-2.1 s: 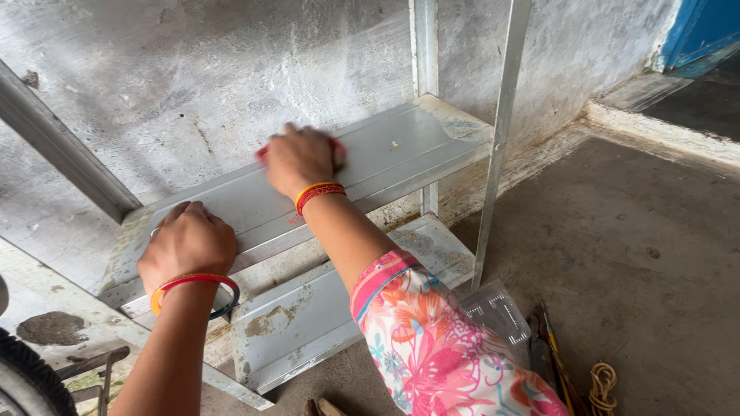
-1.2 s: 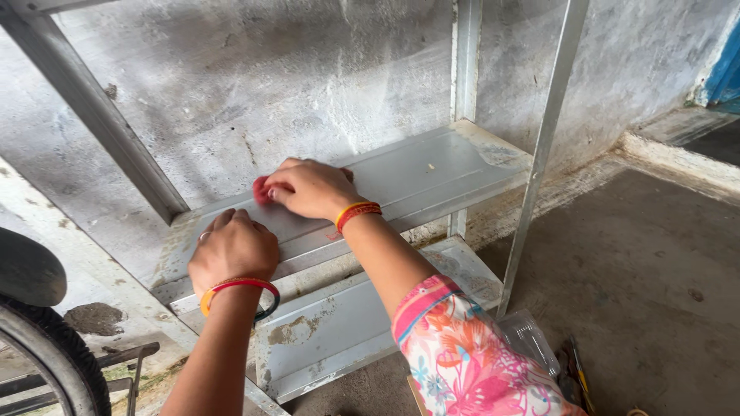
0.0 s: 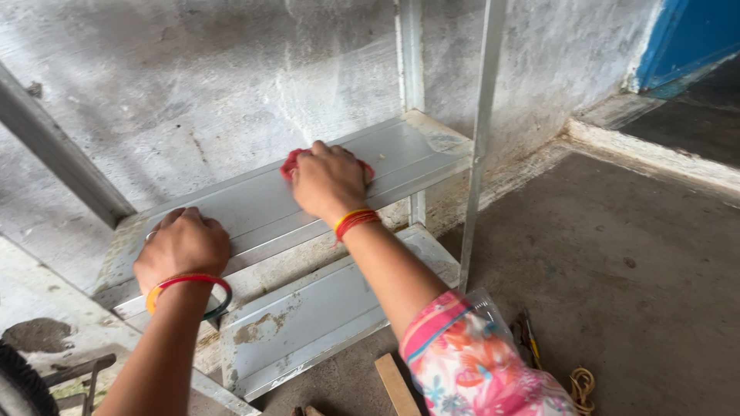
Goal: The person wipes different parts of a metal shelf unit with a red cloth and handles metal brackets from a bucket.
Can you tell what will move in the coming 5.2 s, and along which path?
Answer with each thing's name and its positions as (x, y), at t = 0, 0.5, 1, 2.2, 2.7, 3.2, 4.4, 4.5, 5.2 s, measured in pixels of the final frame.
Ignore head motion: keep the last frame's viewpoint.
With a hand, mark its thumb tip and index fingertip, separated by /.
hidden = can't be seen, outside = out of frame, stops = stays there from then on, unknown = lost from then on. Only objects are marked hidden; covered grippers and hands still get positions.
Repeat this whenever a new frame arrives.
red cloth: (318, 168) (270, 194) (314, 179) (319, 167) (337, 152) (388, 135) (428, 134) (428, 130) (409, 125)
left hand: (202, 220)/(198, 216) (236, 205)/(233, 200) (233, 208)/(233, 198) (289, 187)/(274, 172) (293, 185)/(286, 175) (295, 184)/(286, 173) (342, 186)/(311, 170) stops
right hand: (292, 170)/(303, 168) (263, 192)/(263, 200) (301, 178)/(296, 191) (299, 166)/(290, 164) (323, 154)/(318, 152) (370, 132)/(370, 137) (408, 138)/(415, 140) (406, 133)/(411, 136) (393, 127)/(392, 119)

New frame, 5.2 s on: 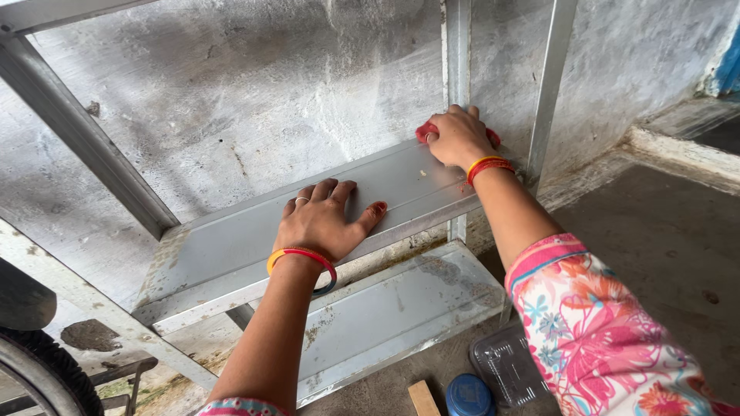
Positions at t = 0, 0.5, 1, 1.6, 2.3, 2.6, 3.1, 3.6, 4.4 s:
red cloth: (451, 134) (325, 178) (394, 159) (256, 218) (250, 243) (153, 306) (108, 271) (40, 239) outside
left hand: (381, 206)/(349, 186) (317, 184)/(295, 184) (254, 212)/(243, 208) (217, 241)/(203, 240) (205, 250)/(193, 228) (71, 326)/outside (3, 343)/(69, 287) outside outside/(10, 206)
right hand: (433, 136)/(433, 127) (317, 185)/(306, 178) (377, 169)/(372, 153) (249, 225)/(240, 219) (244, 258)/(234, 239) (135, 352)/(103, 329) (57, 328)/(24, 322) outside outside

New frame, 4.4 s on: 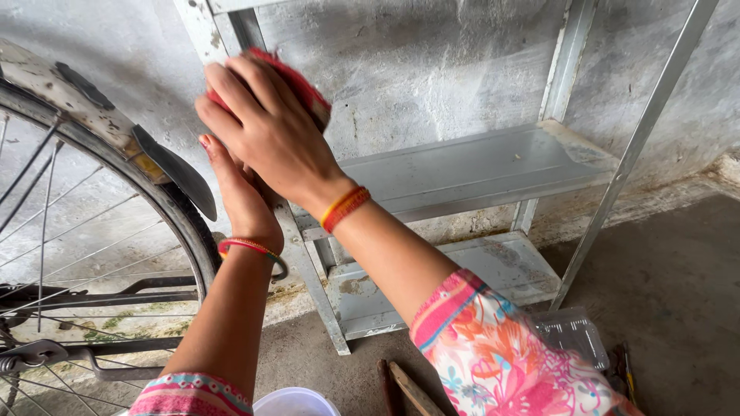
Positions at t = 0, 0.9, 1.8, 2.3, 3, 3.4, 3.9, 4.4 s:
red cloth: (277, 88) (285, 62) (266, 74) (248, 73) (214, 28) (257, 118) (258, 124) (278, 164)
left hand: (208, 140)/(255, 133) (256, 171)/(279, 168) (144, 156)/(229, 126) (135, 149)/(224, 109) (134, 158)/(223, 117) (122, 164)/(214, 116) (126, 167)/(221, 125) (136, 175)/(229, 136)
right hand: (219, 124)/(208, 102) (218, 79)/(210, 64) (186, 97)/(185, 80) (169, 90)/(169, 78) (134, 35)/(125, 17) (195, 140)/(184, 117) (198, 139)/(188, 121) (227, 187)/(211, 165)

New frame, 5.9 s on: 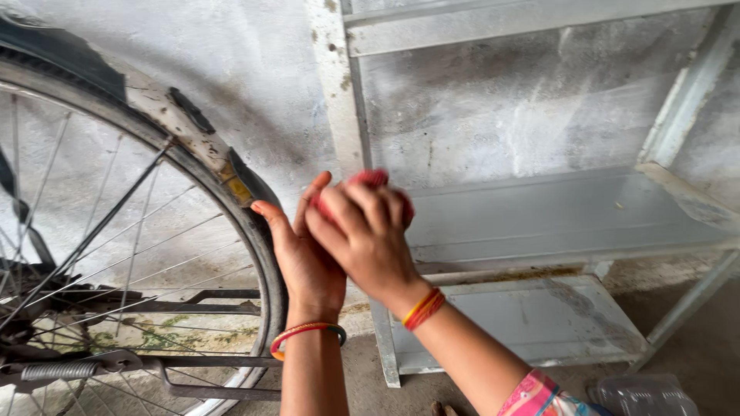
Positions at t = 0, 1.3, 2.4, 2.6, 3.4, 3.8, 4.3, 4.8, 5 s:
red cloth: (368, 201) (370, 206) (364, 214) (348, 143) (351, 65) (481, 42) (517, 33) (556, 36) (634, 20)
left hand: (250, 207)/(329, 176) (252, 207)/(323, 176) (249, 208)/(325, 177) (253, 205)/(324, 171) (273, 171)/(296, 120) (322, 152)/(306, 108) (350, 149)/(302, 114) (469, 149)/(386, 82) (524, 121)/(476, 21)
right hand: (315, 226)/(305, 208) (330, 226)/(311, 208) (323, 241)/(308, 221) (302, 177)/(288, 149) (299, 88)/(291, 60) (456, 55)/(454, 11) (499, 31)/(512, 2) (538, 43)/(551, 7) (605, 28)/outside

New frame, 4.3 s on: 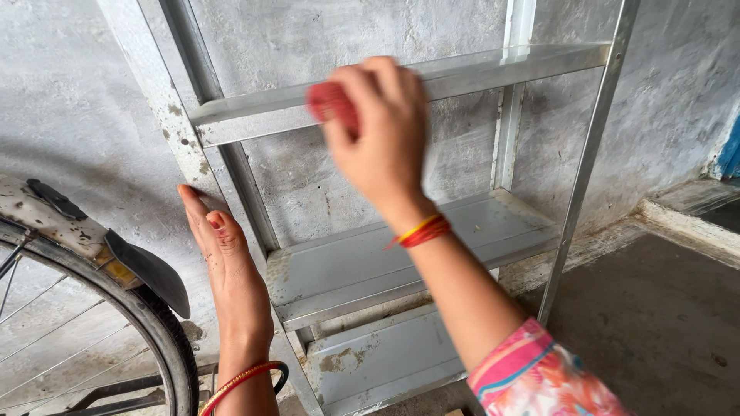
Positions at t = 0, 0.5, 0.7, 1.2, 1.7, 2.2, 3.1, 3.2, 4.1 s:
red cloth: (349, 104) (379, 103) (430, 89) (502, 72) (485, 78) (489, 77) (479, 80) (469, 74) (511, 65)
left hand: (214, 215)/(177, 186) (337, 196)/(248, 152) (375, 167)/(314, 98) (397, 162)/(359, 84) (424, 148)/(408, 74) (425, 148)/(411, 74) (416, 152)/(401, 80) (418, 151)/(401, 82) (408, 155)/(402, 82)
right hand: (337, 103)/(337, 83) (370, 109)/(367, 84) (415, 94)/(418, 71) (488, 77)/(493, 55) (479, 85)/(484, 63) (478, 85)/(486, 62) (468, 79)/(470, 55) (456, 82)/(460, 53) (508, 60)/(516, 36)

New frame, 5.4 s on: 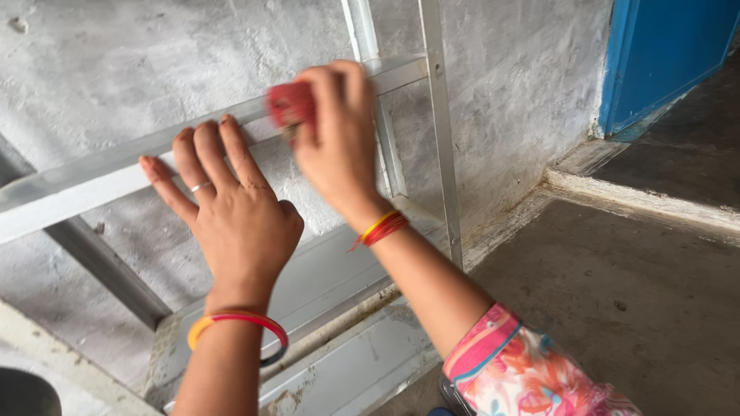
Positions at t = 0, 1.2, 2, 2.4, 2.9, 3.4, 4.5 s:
red cloth: (303, 109) (5, 284) (121, 397) outside outside (174, 380) (183, 339)
left hand: (263, 201)/(220, 125) outside outside/(91, 388) outside/(98, 390) outside/(107, 391) outside/(96, 391) (112, 408)/(130, 387)
right hand: (313, 119)/(303, 79) outside outside outside outside (169, 401)/(155, 364) (154, 367)/(173, 313)

